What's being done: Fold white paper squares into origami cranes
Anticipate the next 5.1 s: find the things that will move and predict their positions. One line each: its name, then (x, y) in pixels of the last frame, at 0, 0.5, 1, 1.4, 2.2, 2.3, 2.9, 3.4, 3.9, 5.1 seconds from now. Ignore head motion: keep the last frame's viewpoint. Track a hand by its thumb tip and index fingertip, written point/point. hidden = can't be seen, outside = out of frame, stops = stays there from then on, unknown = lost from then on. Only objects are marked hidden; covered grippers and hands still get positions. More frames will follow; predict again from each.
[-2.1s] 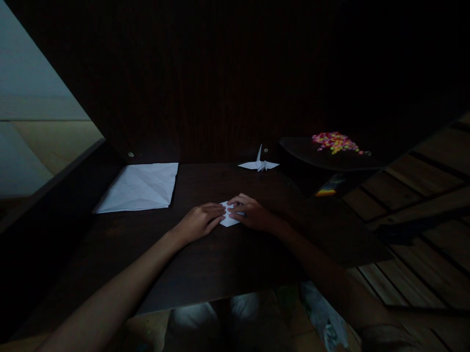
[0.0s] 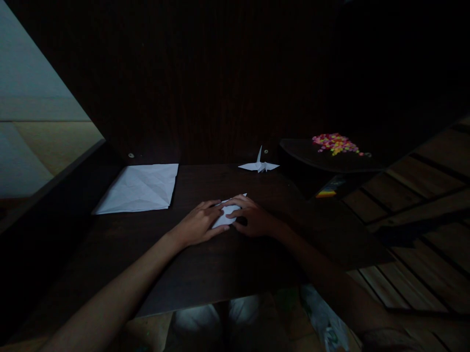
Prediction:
partly folded white origami paper: (225, 215) (228, 212) (225, 209) (225, 210) (224, 222) (224, 224) (224, 223) (225, 224) (220, 203) (223, 210)
left hand: (226, 228)/(228, 216) (222, 224)/(227, 215) (212, 219)/(225, 210) (219, 219)/(225, 211) (223, 216)/(225, 218) (224, 217)/(224, 220) (224, 220)/(226, 214) (226, 221)/(223, 219) (221, 205)/(219, 204) (226, 209)/(224, 209)
right hand: (233, 223)/(226, 221) (235, 224)/(225, 219) (236, 213)/(226, 210) (235, 211)/(227, 207) (226, 215)/(226, 216) (226, 215)/(225, 216) (225, 213)/(224, 213) (226, 215)/(227, 215) (241, 195)/(245, 174) (230, 202)/(231, 201)

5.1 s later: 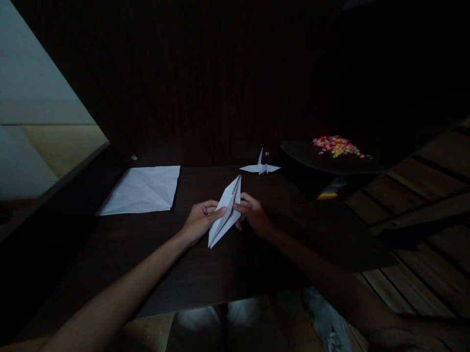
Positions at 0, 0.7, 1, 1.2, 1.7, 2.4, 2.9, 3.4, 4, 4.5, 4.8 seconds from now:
partly folded white origami paper: (225, 211) (221, 211) (220, 226) (222, 224) (225, 221) (226, 224) (225, 220) stops
left hand: (228, 211)/(226, 211) (220, 206)/(221, 210) (220, 215)/(222, 216) (217, 207)/(222, 206) (218, 214)/(223, 213) (224, 239)/(227, 222) (222, 223)/(225, 217) (223, 222)/(222, 224) (222, 223)/(224, 215) (223, 226)/(223, 225) (223, 227)/(225, 225)
right hand: (232, 204)/(233, 203) (237, 206)/(242, 182) (226, 221)/(223, 215) (226, 218)/(226, 218) (230, 215)/(227, 214) (229, 237)/(226, 224) (228, 222)/(228, 223) (226, 219)/(224, 213) (225, 218)/(221, 212) (231, 227)/(227, 228) (231, 222)/(232, 224)

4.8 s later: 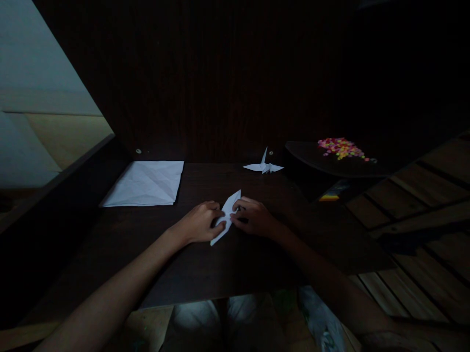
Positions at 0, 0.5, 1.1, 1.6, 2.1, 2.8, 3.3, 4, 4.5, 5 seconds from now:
partly folded white origami paper: (226, 217) (228, 215) (228, 214) (228, 213) (228, 212) (228, 213) (227, 213) (228, 207) (229, 196) (230, 200)
left hand: (225, 224)/(226, 222) (219, 225)/(227, 218) (221, 223)/(227, 211) (221, 207)/(224, 198) (222, 205)/(223, 193) (225, 213)/(225, 204) (225, 212)/(228, 199) (228, 208)/(226, 194) (228, 207)/(230, 189) (226, 201)/(225, 198)
right hand: (232, 220)/(233, 221) (237, 221)/(232, 215) (236, 229)/(230, 210) (234, 207)/(233, 204) (233, 207)/(233, 203) (233, 210)/(229, 205) (230, 208)/(231, 202) (231, 207)/(230, 199) (235, 206)/(232, 194) (232, 212)/(232, 199)

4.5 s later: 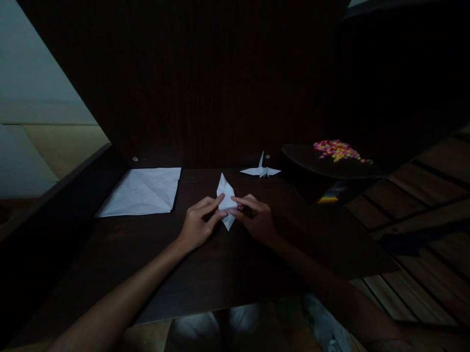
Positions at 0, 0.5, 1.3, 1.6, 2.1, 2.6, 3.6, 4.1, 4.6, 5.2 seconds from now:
partly folded white origami paper: (226, 202) (227, 206) (224, 211) (224, 213) (228, 215) (225, 199) (230, 201) (227, 203) (227, 204) (227, 199)
left hand: (226, 214)/(227, 195) (223, 208)/(223, 204) (226, 215)/(227, 210) (228, 215)/(230, 212) (229, 217)/(232, 220) (222, 206)/(226, 210) (224, 212)/(231, 208) (227, 216)/(223, 201) (229, 216)/(218, 198) (227, 216)/(223, 208)
right hand: (233, 212)/(230, 200) (230, 218)/(230, 204) (232, 212)/(229, 210) (234, 210)/(235, 214) (238, 209)/(240, 213) (233, 206)/(238, 212) (231, 214)/(232, 209) (232, 215)/(236, 200) (231, 216)/(233, 196) (234, 213)/(230, 195)

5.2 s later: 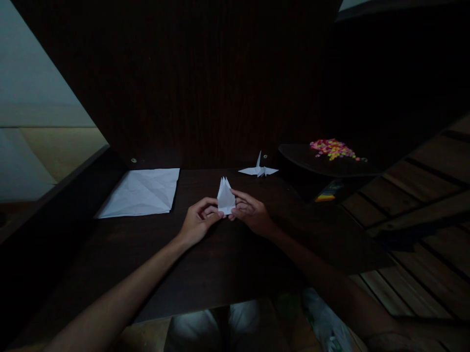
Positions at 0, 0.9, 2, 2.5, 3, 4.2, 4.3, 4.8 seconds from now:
partly folded white origami paper: (225, 198) (228, 208) (225, 212) (225, 219) (227, 216) (226, 206) stops
left hand: (226, 215)/(222, 207) (226, 214)/(223, 201) (226, 220)/(216, 186) (225, 226)/(215, 191) (227, 222)/(216, 192) (227, 217)/(227, 205) (227, 216)/(227, 205) (227, 214)/(225, 213)
right hand: (233, 212)/(228, 195) (231, 213)/(232, 190) (229, 221)/(230, 201) (228, 228)/(226, 202) (231, 224)/(228, 211) (230, 218)/(230, 208) (230, 217)/(230, 208) (230, 215)/(234, 212)

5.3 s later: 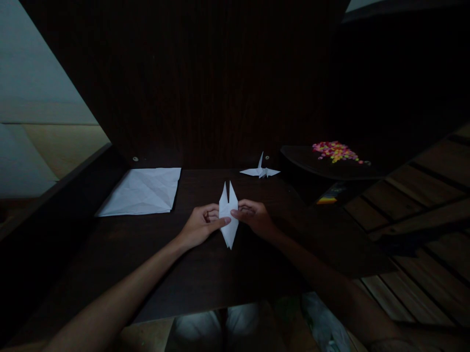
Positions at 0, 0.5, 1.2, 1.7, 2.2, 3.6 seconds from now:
left hand: (232, 220)/(229, 216) (230, 214)/(227, 220) (229, 214)/(227, 221) (219, 212)/(221, 198) (219, 212)/(215, 207) (223, 212)/(221, 202)
right hand: (231, 214)/(234, 213) (229, 215)/(233, 214) (227, 219)/(224, 219) (231, 222)/(227, 224) (230, 219)/(230, 223) (231, 217)/(231, 221)

